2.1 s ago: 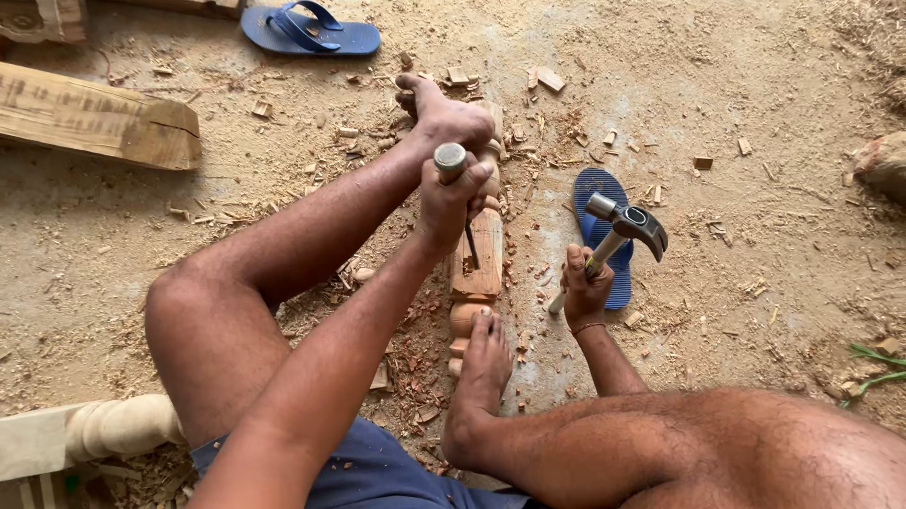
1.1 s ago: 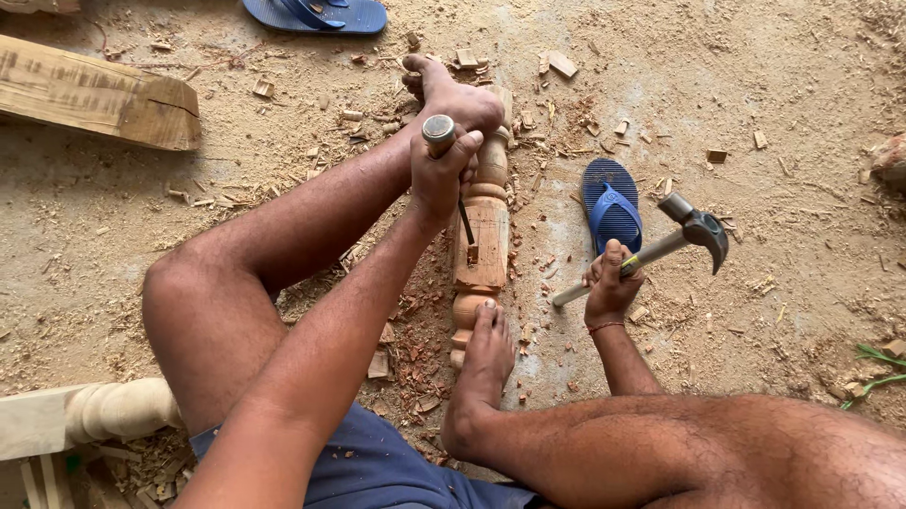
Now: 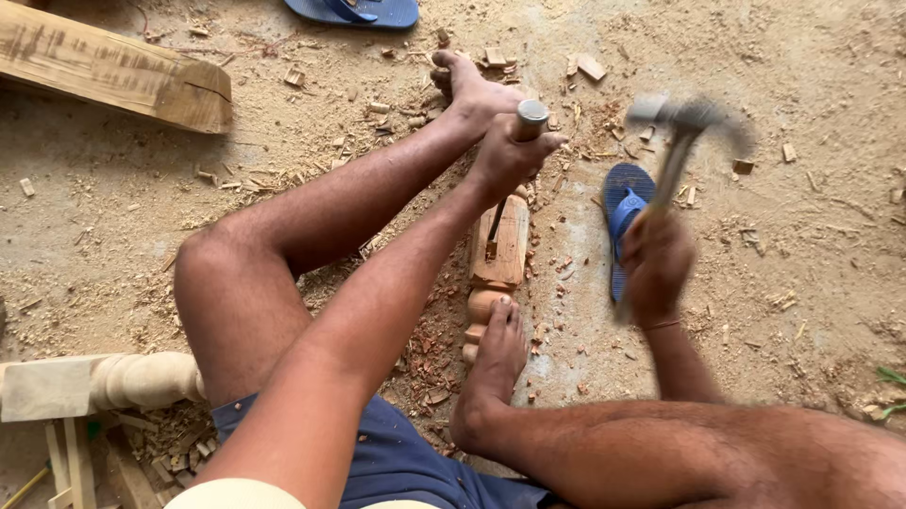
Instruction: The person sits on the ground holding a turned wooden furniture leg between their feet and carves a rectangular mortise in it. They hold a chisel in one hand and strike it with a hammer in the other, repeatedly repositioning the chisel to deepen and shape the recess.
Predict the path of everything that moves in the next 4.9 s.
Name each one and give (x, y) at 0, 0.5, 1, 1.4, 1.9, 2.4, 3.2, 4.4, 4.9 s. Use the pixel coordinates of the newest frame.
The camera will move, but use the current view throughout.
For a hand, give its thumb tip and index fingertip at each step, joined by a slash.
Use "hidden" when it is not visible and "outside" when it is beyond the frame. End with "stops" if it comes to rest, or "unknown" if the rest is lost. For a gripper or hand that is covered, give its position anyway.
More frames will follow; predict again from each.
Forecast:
chisel with metal-capped wooden handle: (512, 173) (514, 172) (511, 169) (510, 171) (510, 173) (513, 174) (511, 187) (491, 173) (479, 214)
claw hammer: (665, 191) (730, 117) (808, 83) (657, 105) (659, 114) (674, 106) (624, 154) (606, 258) (620, 255)
left hand: (558, 133)/(544, 149) (564, 133)/(541, 151) (558, 128)/(542, 142) (559, 137)/(539, 143) (561, 139)/(539, 148) (563, 143)/(545, 154) (559, 152)/(544, 163) (523, 117)/(520, 104) (509, 170)/(501, 188)
right hand: (670, 212)/(640, 231) (718, 75)/(697, 112) (724, 63)/(697, 107) (674, 114)/(661, 155) (665, 126)/(663, 162) (673, 117)/(672, 159) (653, 154)/(655, 197) (581, 264)/(580, 279) (591, 260)/(590, 275)

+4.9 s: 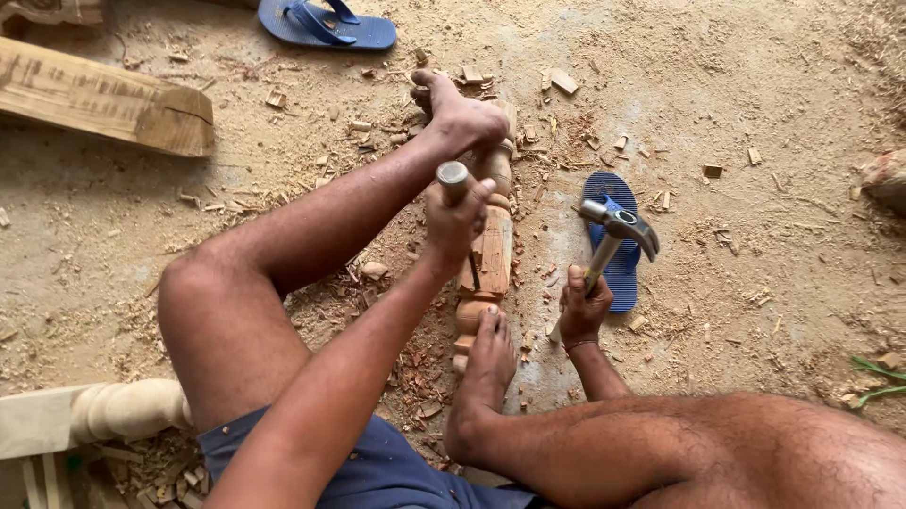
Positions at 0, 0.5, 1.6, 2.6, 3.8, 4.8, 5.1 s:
chisel with metal-capped wooden handle: (463, 226) (489, 227) (502, 188) (488, 183) stops
claw hammer: (600, 260) (609, 259) (604, 261) (745, 187) (612, 153) (688, 109) (758, 58)
left hand: (489, 182)/(482, 201) (531, 185)/(521, 197) (548, 155)/(530, 171) (526, 125)/(518, 130) (540, 140)/(525, 152) (539, 146)/(525, 153) (538, 149)/(525, 154)
right hand: (573, 267)/(573, 281) (583, 268)/(581, 280) (579, 268)/(575, 276) (728, 212)/(699, 220) (619, 141)/(631, 178) (643, 112)/(642, 145) (677, 75)/(655, 105)

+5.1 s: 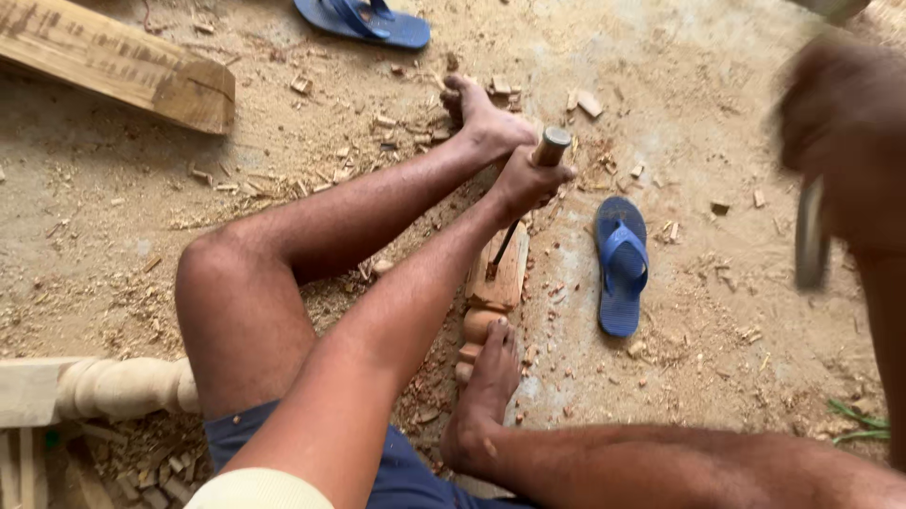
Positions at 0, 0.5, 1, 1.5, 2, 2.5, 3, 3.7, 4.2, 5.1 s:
chisel with metal-capped wooden handle: (524, 199) (524, 199) (523, 202) (523, 205) (522, 206) (525, 207) (524, 212) (495, 200) (497, 178) (517, 204)
claw hammer: (821, 120) (843, 130) (813, 124) (734, 150) (657, 188) (696, 148) (759, 98) (611, 274) (630, 295) (632, 291)
left hand: (575, 172)/(560, 175) (576, 172)/(561, 175) (573, 175)/(558, 180) (569, 177)/(557, 182) (571, 180)/(557, 185) (570, 183)/(558, 187) (569, 189)/(559, 192) (518, 152)/(521, 155) (537, 132)/(521, 148) (556, 164)/(548, 175)
right hand: (738, 124)/(710, 149) (716, 122)/(704, 148) (769, 95)/(733, 118) (703, 114)/(669, 142) (670, 164)/(670, 194) (697, 153)/(697, 189) (746, 94)/(723, 133) (594, 250)/(588, 268) (604, 265)/(595, 287) (606, 266)/(597, 293)

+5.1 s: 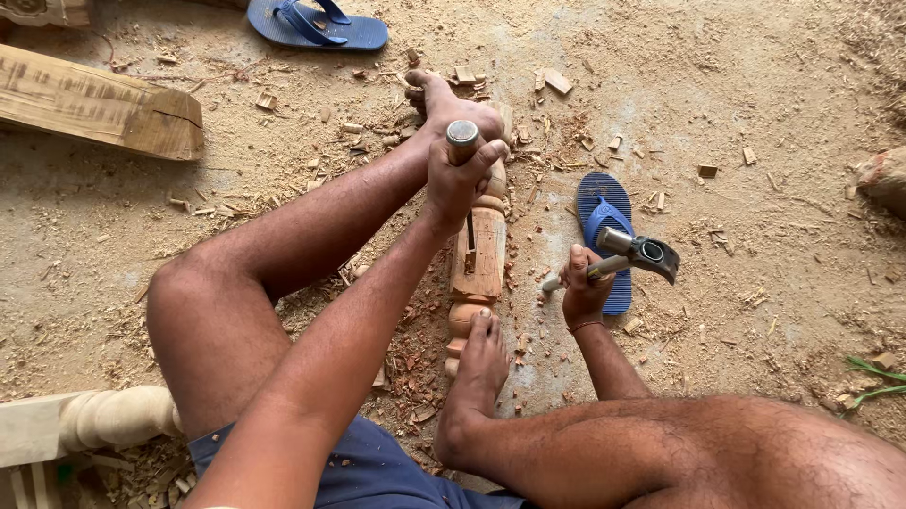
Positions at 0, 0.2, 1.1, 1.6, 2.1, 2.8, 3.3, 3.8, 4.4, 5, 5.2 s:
chisel with metal-capped wooden handle: (467, 192) (467, 192) (472, 195) (490, 196) (483, 192) (480, 186) (481, 184) (480, 185) (480, 193) (483, 199) (477, 191)
claw hammer: (606, 267) (609, 268) (612, 266) (722, 165) (708, 116) (671, 122) (742, 71) (766, 77) (601, 160) (603, 159) (622, 142)
left hand: (500, 147)/(494, 159) (500, 147)/(494, 156) (514, 154)/(502, 168) (537, 159)/(520, 176) (524, 149)/(511, 167) (528, 153)/(508, 158) (529, 151)/(510, 158) (528, 152)/(511, 159) (526, 155)/(512, 162) (528, 162)/(510, 184) (517, 152)/(508, 168)
right hand: (576, 245)/(571, 273) (577, 247)/(573, 274) (578, 243)/(573, 270) (713, 195)/(674, 214) (699, 106)/(666, 140) (634, 113)/(624, 148) (741, 23)/(683, 70) (735, 19)/(700, 64) (598, 167)/(614, 205) (602, 170)/(609, 208) (634, 142)/(622, 172)

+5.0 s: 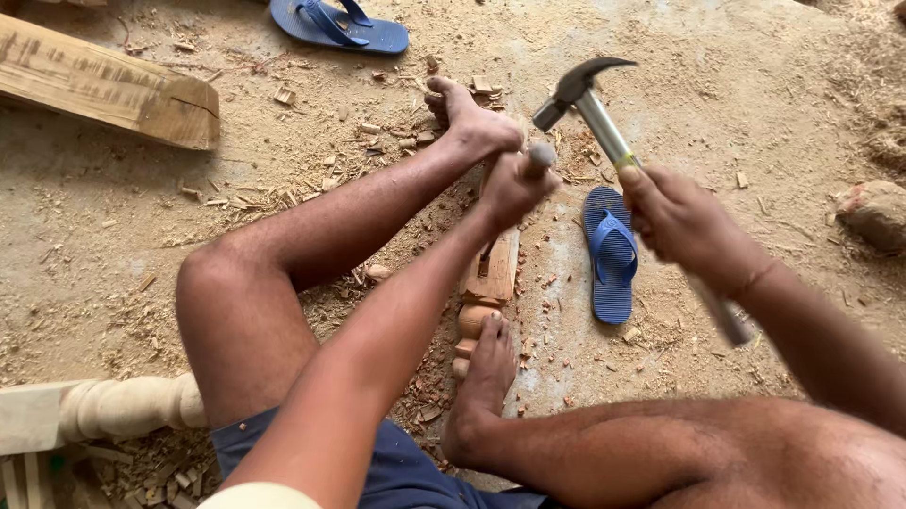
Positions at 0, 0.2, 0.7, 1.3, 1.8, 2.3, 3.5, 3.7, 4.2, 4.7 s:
chisel with metal-capped wooden handle: (512, 206) (506, 199) (506, 192) (508, 195) (515, 207) (516, 205) (506, 203) (489, 197) (498, 210) (505, 197)
claw hammer: (637, 177) (662, 163) (667, 118) (729, 114) (744, 132) (767, 115) (650, 272) (656, 274) stops
left hand: (558, 175)/(540, 194) (548, 164)/(538, 179) (547, 156)/(537, 165) (547, 163)/(538, 168) (552, 173)/(541, 189) (554, 176)/(542, 186) (552, 157)/(546, 159) (529, 151)/(521, 147) (531, 153)/(539, 155) (536, 158)/(532, 163)
right hand: (636, 187)/(639, 222) (674, 164)/(660, 190) (658, 113)/(654, 140) (671, 116)/(663, 149) (746, 102)/(713, 146) (783, 64)/(741, 97) (618, 257)/(612, 282) stops

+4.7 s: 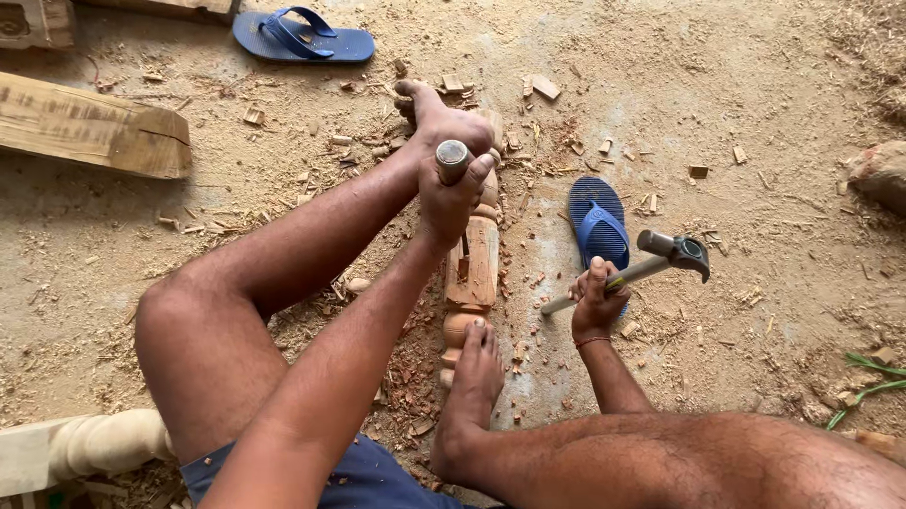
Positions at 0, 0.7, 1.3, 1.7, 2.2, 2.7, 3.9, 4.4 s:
chisel with metal-capped wooden handle: (459, 202) (486, 200) (477, 195) stops
claw hammer: (634, 273) (636, 270) (630, 262) (756, 154) (713, 151) (729, 98) (580, 162) (672, 106)
left hand: (486, 157)/(484, 163) (535, 155)/(520, 172) (520, 139)/(509, 159) (517, 144)/(505, 166) (522, 153)/(507, 171) (522, 144)/(503, 165) (520, 154)/(504, 171) (519, 156)/(502, 171)
right hand: (598, 258)/(592, 284) (598, 256)/(592, 283) (601, 251)/(595, 275) (715, 171)/(678, 206) (691, 97)/(643, 127) (695, 34)/(653, 70) (608, 143)/(613, 177) (618, 90)/(618, 137)

